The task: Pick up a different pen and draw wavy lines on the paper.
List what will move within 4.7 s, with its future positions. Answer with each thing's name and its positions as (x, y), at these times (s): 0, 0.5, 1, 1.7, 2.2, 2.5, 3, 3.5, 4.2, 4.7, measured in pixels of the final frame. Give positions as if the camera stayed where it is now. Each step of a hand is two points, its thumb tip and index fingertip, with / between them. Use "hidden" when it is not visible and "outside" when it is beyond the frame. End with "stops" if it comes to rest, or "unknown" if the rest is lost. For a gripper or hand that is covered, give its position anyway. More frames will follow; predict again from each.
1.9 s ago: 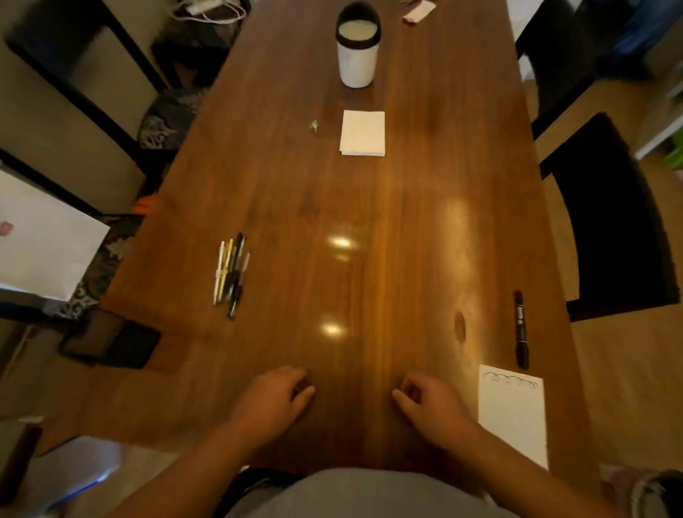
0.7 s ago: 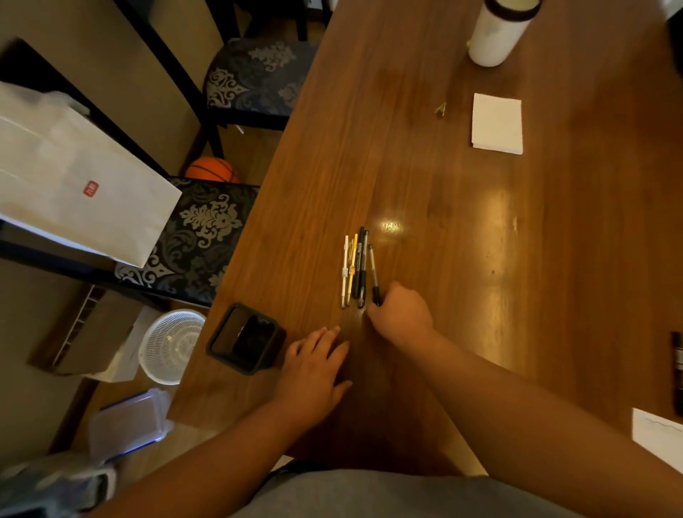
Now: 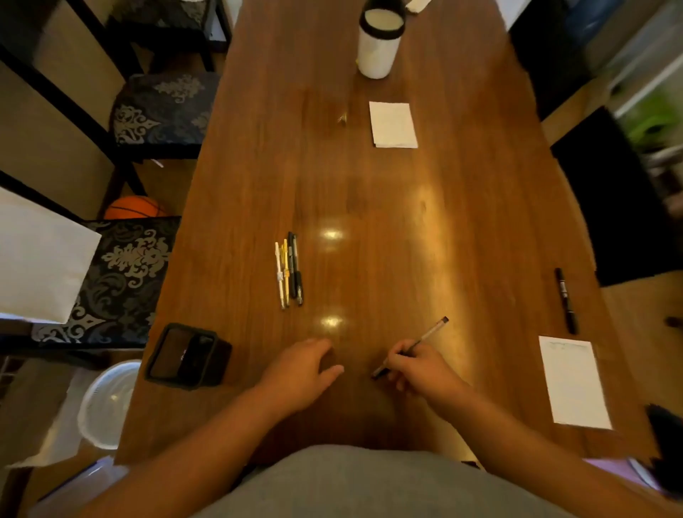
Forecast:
clear gel pen with black cap: (411, 348) (508, 369) (667, 387) outside outside outside (639, 364) (617, 367) (632, 369) (635, 365)
left hand: (343, 365)/(338, 349) (468, 392)/(457, 381) (612, 401)/(610, 407) (664, 389)/(659, 402) (652, 375)/(647, 392) (577, 373)/(573, 384) (588, 416)/(575, 398) (591, 415)/(575, 397) (589, 415)/(572, 397) (596, 414)/(578, 397)
right hand: (386, 360)/(386, 364) (466, 370)/(468, 377) (611, 373)/(610, 386) (654, 367)/(648, 374) (651, 357)/(641, 359) (658, 353)/(654, 362) (599, 358)/(606, 357) (587, 362)/(587, 359) (599, 364)/(603, 364) (602, 358)/(606, 359)

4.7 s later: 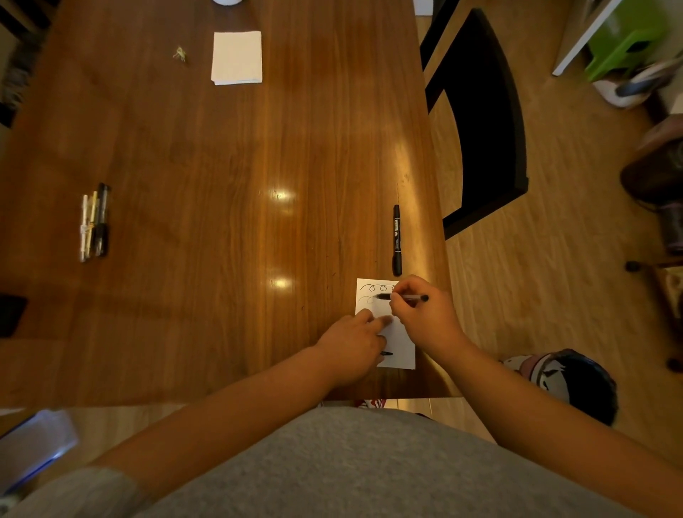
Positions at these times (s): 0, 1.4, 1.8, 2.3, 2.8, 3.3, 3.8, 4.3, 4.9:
clear gel pen with black cap: (402, 297) (425, 304) (422, 299) (433, 306) (435, 300) (442, 306) (480, 301) (458, 307) (444, 292)
left hand: (386, 352)/(385, 336) (396, 350)/(391, 337) (397, 348)/(393, 335) (399, 347)/(397, 335) (401, 348)/(396, 336) (402, 347)/(395, 335) (398, 324)/(396, 321) (411, 326)/(414, 330) (401, 314)/(414, 329)
right hand: (392, 294)/(392, 294) (415, 300)/(414, 299) (410, 295)/(410, 296) (420, 301)/(422, 303) (423, 296)/(423, 299) (430, 301)/(430, 306) (466, 301)/(464, 300) (455, 300)/(450, 308) (439, 286)/(426, 297)

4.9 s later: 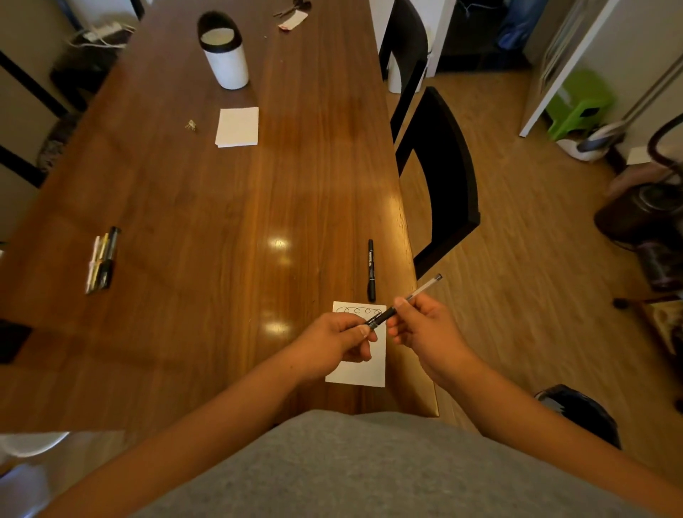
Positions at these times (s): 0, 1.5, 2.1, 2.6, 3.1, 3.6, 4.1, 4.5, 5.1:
clear gel pen with black cap: (401, 304) (381, 272) stops
clear gel pen with black cap: (111, 260) (111, 260) (111, 260) (111, 260) (111, 260) (112, 257) (122, 280) (167, 321) (284, 332)
left hand: (364, 326)/(376, 339) (340, 366)/(342, 341) (292, 365)/(291, 364) (139, 360)/(143, 362) (101, 349)/(108, 309) (100, 349)/(107, 311) (89, 339)/(101, 317) (96, 328)/(113, 318) (247, 347)/(246, 338)
right hand: (397, 300)/(387, 310) (376, 270)/(384, 278) (352, 339)/(360, 341) (216, 352)/(226, 357) (104, 285)/(115, 289) (105, 257)/(114, 262) (113, 285)/(114, 293) (150, 321)/(147, 326) (267, 331)/(263, 336)

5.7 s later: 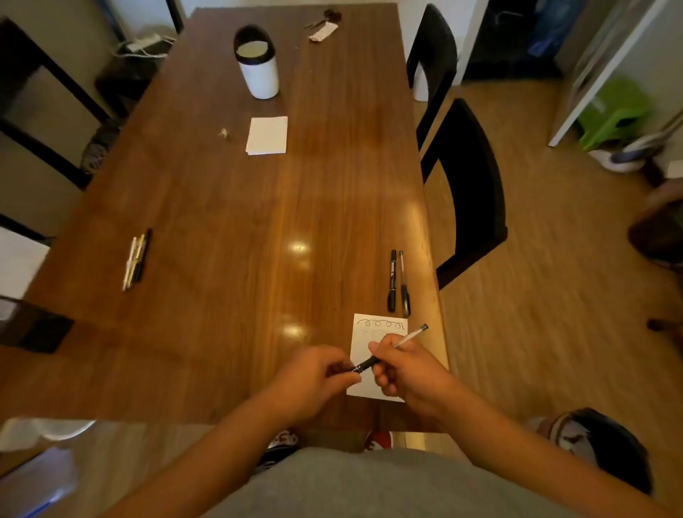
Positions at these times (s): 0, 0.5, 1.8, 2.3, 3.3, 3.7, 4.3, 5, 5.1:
clear gel pen with black cap: (390, 349) (404, 327) (382, 340) (383, 340) (393, 343) (402, 350) (403, 346) (413, 354) (409, 354)
left hand: (361, 374)/(359, 376) (372, 347)/(375, 358) (357, 390)/(364, 375) (356, 394)/(362, 378) (365, 394)/(369, 379) (369, 396)/(374, 380) (373, 400)/(380, 383) (380, 398)/(383, 383) (380, 398)/(382, 384)
right hand: (368, 343)/(373, 358) (383, 320)/(389, 333) (369, 339)/(370, 336) (371, 339)/(372, 337) (380, 342)/(381, 339) (389, 348)/(390, 345) (390, 344)/(390, 341) (400, 352)/(401, 349) (397, 352)/(398, 349)

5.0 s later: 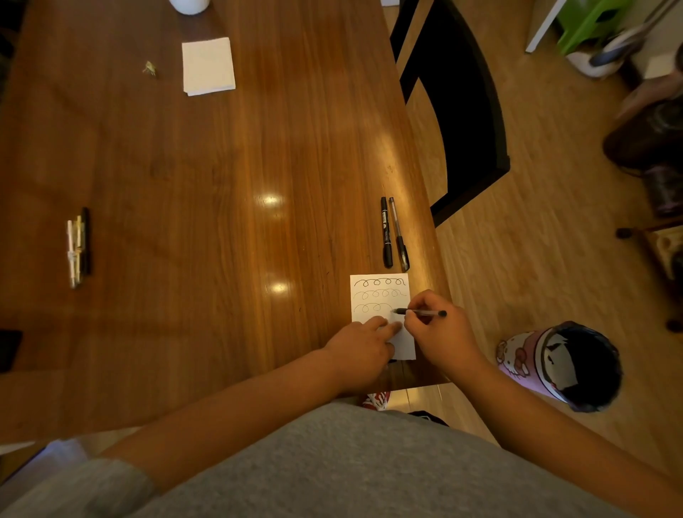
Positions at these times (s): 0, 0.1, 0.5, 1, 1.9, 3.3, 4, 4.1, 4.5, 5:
clear gel pen with black cap: (419, 312) (416, 312) (421, 305) (430, 313) (437, 312) (436, 280) (392, 248) (387, 242) (365, 231) (365, 236)
left hand: (390, 361)/(390, 344) (391, 361)/(389, 345) (393, 361)/(391, 345) (395, 364)/(395, 345) (403, 365)/(403, 346) (401, 310)/(403, 313) (362, 300)/(353, 286) (337, 318)/(315, 286) (318, 338)/(294, 292) (315, 340)/(293, 295)
right hand: (406, 312)/(407, 309) (403, 312)/(404, 309) (408, 305)/(409, 304) (415, 312)/(417, 310) (423, 311)/(424, 311) (428, 279)/(419, 286) (385, 241)/(386, 256) (379, 235)/(382, 248) (355, 226)/(368, 237) (356, 227)/(371, 240)

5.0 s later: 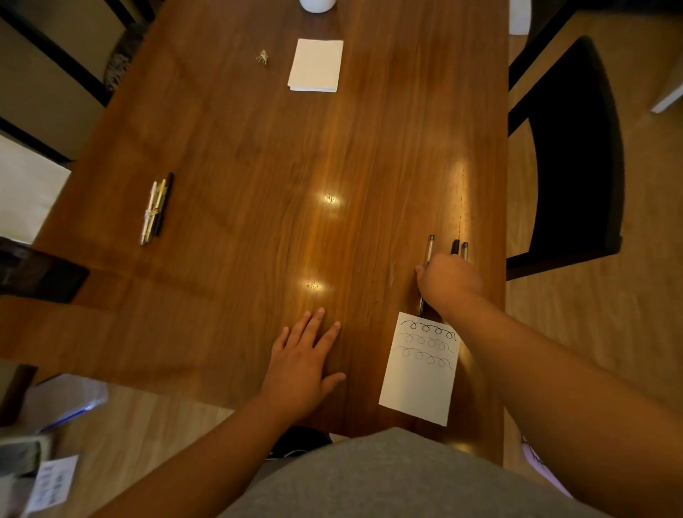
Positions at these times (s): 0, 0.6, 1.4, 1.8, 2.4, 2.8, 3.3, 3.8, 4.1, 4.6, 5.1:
slim all-black pen: (163, 205) (163, 205) (163, 205) (163, 205) (167, 207) (175, 235) (178, 322) (302, 350) (403, 372) (452, 392) (453, 381)
left hand: (345, 369)/(336, 316) (325, 358)/(320, 337) (136, 303)/(143, 279) (134, 301)/(140, 266) (127, 302)/(137, 268) (126, 300)/(136, 266) (146, 333)/(158, 315) (261, 356)/(258, 352) (364, 382)/(362, 384) (416, 404)/(413, 410) (414, 391)/(411, 404)
right hand: (419, 263)/(431, 281) (381, 331)/(385, 347) (190, 307)/(193, 318) (158, 227)/(165, 233) (163, 203)/(164, 206) (170, 231)/(172, 240) (180, 319)/(170, 320) (294, 341)/(289, 347) (387, 358)/(383, 369) (437, 376)/(426, 389) (433, 364)/(436, 385)

